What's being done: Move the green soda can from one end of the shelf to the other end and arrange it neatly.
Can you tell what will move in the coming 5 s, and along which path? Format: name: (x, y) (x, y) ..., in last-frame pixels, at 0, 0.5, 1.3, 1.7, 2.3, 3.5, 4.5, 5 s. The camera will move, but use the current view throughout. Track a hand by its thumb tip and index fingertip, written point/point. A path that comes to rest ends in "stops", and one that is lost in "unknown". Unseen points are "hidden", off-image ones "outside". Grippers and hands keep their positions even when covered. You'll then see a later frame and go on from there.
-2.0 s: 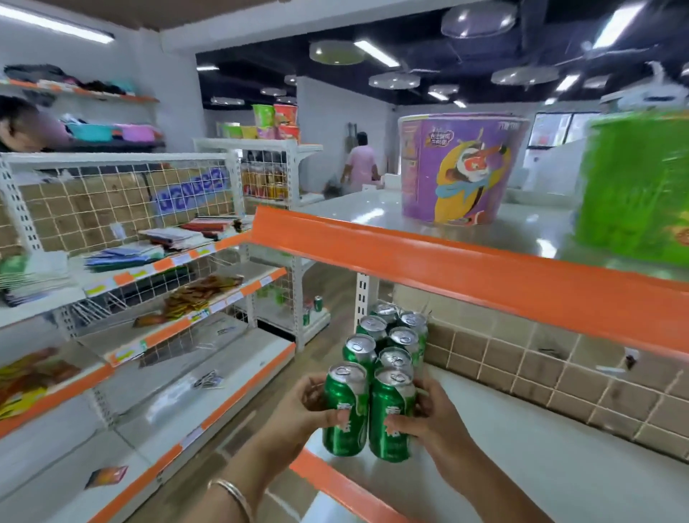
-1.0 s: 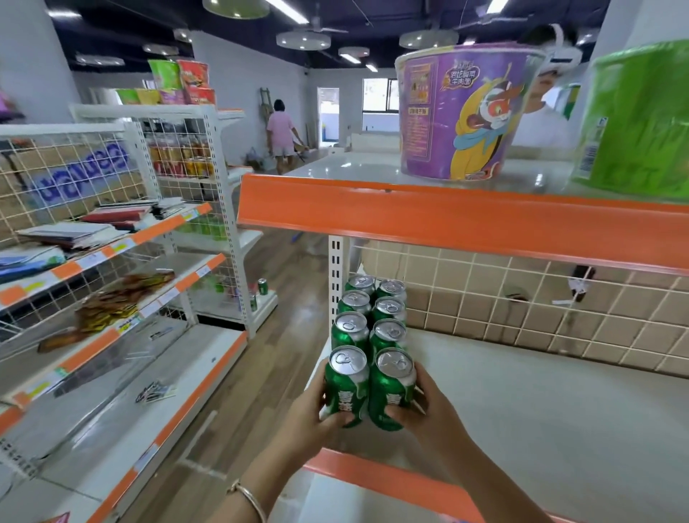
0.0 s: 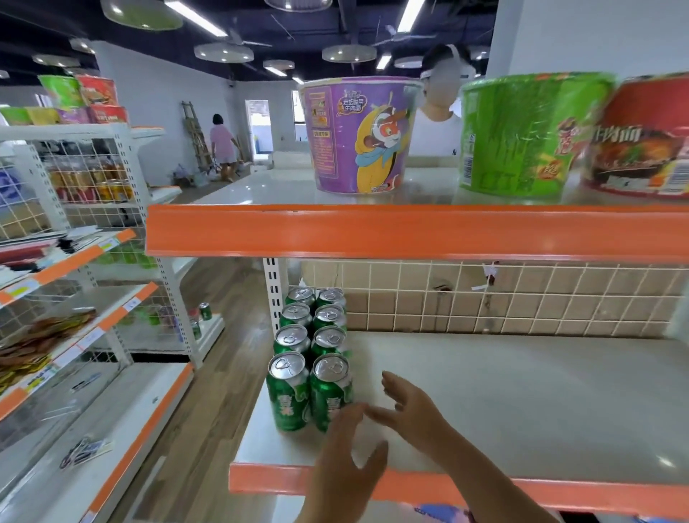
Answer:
left hand: (387, 449)/(378, 398) (566, 414)/(523, 364) outside outside outside outside outside outside
right hand: (362, 412)/(382, 370) (559, 419)/(556, 390) outside outside outside outside outside outside

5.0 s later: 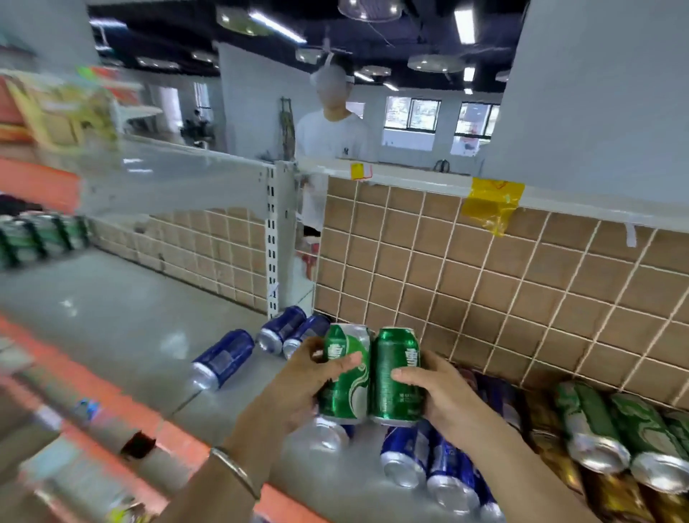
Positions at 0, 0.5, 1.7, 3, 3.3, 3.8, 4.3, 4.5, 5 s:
green soda can: (346, 373) (40, 427) outside (33, 239) (46, 235) (44, 233) (63, 235) (61, 234) (58, 230)
green soda can: (396, 375) (134, 398) outside (79, 257) (101, 250) (79, 239) (78, 243) (78, 243) (68, 240)
left hand: (362, 363)/(351, 346) (58, 420)/(88, 400) outside (51, 255)/(54, 239) (63, 251)/(56, 234) (61, 263)/(60, 257) (63, 262)/(65, 241) (69, 263)/(68, 241) (66, 270)/(82, 276)
right hand: (386, 385)/(384, 355) (89, 416)/(104, 384) outside (54, 262)/(61, 241) (71, 254)/(92, 237) (53, 232)/(67, 211) (54, 237)/(68, 216) (55, 238)/(65, 214) (68, 227)/(73, 206)

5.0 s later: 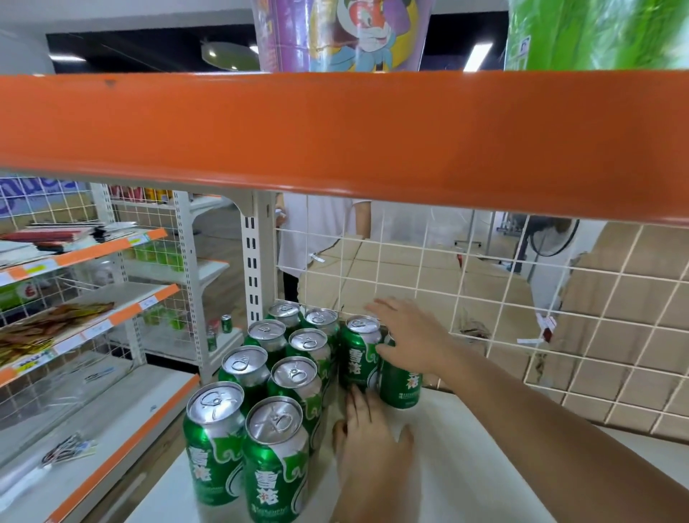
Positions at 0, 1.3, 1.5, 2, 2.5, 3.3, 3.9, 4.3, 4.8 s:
green soda can: (401, 374) (394, 361) stops
left hand: (415, 443)/(385, 434) outside outside unknown
right hand: (375, 343)/(361, 300) (681, 507)/(626, 456) outside unknown

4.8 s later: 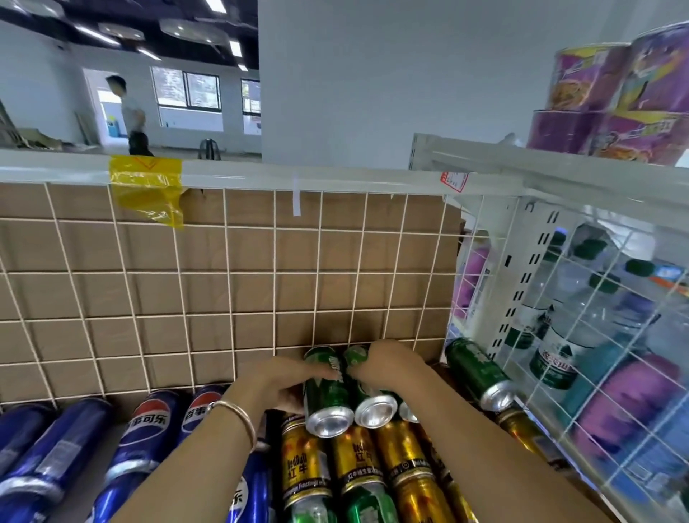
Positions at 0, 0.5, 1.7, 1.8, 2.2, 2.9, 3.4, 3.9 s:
green soda can: (326, 391) (319, 389) (131, 443) (34, 485) hidden hidden hidden hidden
green soda can: (368, 388) (365, 389) (212, 420) (139, 449) outside hidden hidden hidden
left hand: (342, 385)/(334, 382) (338, 379)/(328, 379) (128, 469)/(151, 415) (18, 522)/(50, 452) unknown
right hand: (351, 367)/(367, 375) (343, 412)/(353, 385) (185, 440)/(190, 405) (106, 477)/(117, 431) outside unknown

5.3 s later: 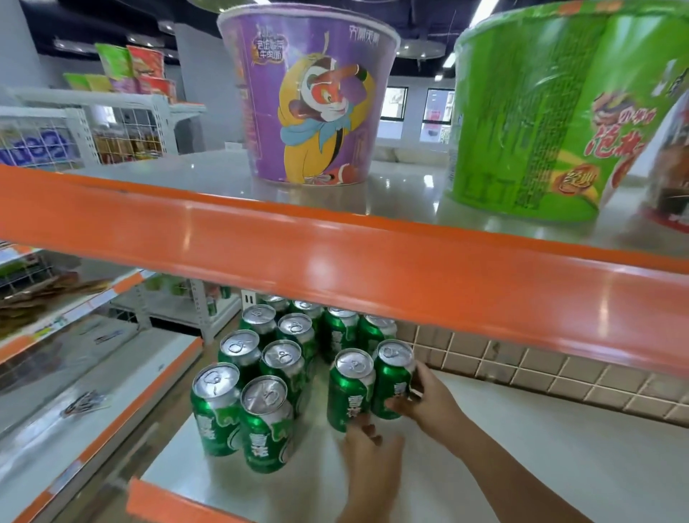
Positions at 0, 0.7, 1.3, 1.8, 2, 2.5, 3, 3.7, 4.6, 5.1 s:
green soda can: (351, 390) (338, 356) (334, 357) stops
green soda can: (392, 380) (378, 370) (374, 368) (372, 366) stops
left hand: (399, 431)/(377, 414) (346, 373)/(342, 390) (346, 376)/(340, 387) (357, 399)/(355, 393) (392, 419)/(398, 400) outside unknown
right hand: (382, 405)/(393, 361) (374, 395)/(378, 356) (370, 393)/(377, 351) (360, 388)/(381, 353) (389, 406)/(403, 383) outside outside unknown

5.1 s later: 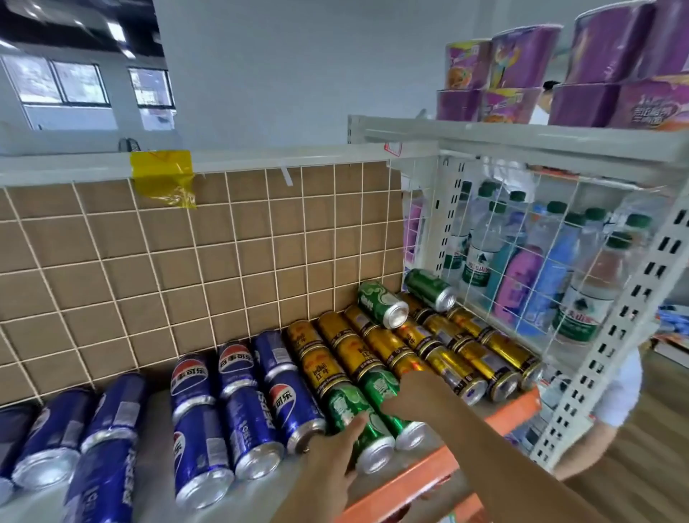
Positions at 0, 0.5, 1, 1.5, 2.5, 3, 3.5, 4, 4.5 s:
green soda can: (358, 425) (355, 425) (353, 433) (342, 408) hidden hidden hidden hidden hidden
green soda can: (392, 408) (392, 412) (391, 413) (388, 378) outside hidden hidden hidden hidden
left hand: (365, 413)/(345, 422) (359, 404)/(354, 431) (361, 428)/(349, 435) (348, 421)/(346, 401) unknown
right hand: (382, 402)/(404, 397) (378, 404)/(391, 401) (370, 408)/(390, 405) (376, 383)/(379, 370) outside unknown

